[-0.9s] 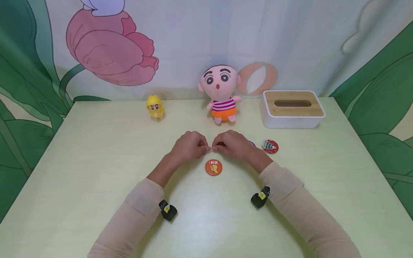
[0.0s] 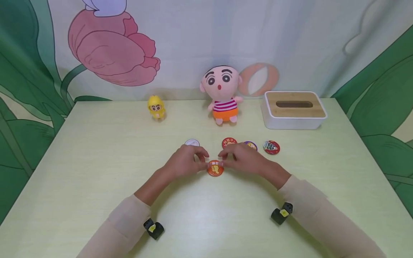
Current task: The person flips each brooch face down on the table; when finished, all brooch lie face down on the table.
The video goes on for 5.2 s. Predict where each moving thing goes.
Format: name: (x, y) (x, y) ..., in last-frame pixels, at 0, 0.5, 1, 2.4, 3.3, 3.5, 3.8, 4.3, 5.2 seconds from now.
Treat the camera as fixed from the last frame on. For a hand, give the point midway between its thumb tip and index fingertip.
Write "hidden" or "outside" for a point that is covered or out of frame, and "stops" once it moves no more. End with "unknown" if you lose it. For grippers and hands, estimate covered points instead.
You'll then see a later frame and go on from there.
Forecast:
orange brooch with yellow figure: (215, 168) (215, 168) (216, 168) (216, 167) (216, 166) (216, 166) (216, 164) (215, 159) (212, 149)
left hand: (209, 160) (213, 165) (214, 166) (212, 166) (211, 164) (211, 163) (210, 162) (209, 159) (208, 152)
right hand: (218, 159) (218, 164) (217, 165) (217, 164) (217, 163) (217, 163) (218, 163) (218, 158) (216, 149)

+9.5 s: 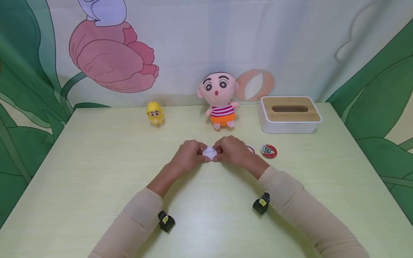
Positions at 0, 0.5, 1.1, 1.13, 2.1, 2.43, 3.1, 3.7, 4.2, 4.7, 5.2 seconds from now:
left hand: (209, 153) (207, 151) (207, 149) (207, 149) (204, 143) (214, 145) (225, 144) (226, 146) stops
right hand: (212, 154) (212, 151) (212, 149) (212, 149) (212, 143) (221, 148) (234, 142) (232, 144) (231, 145) (230, 147) (229, 149)

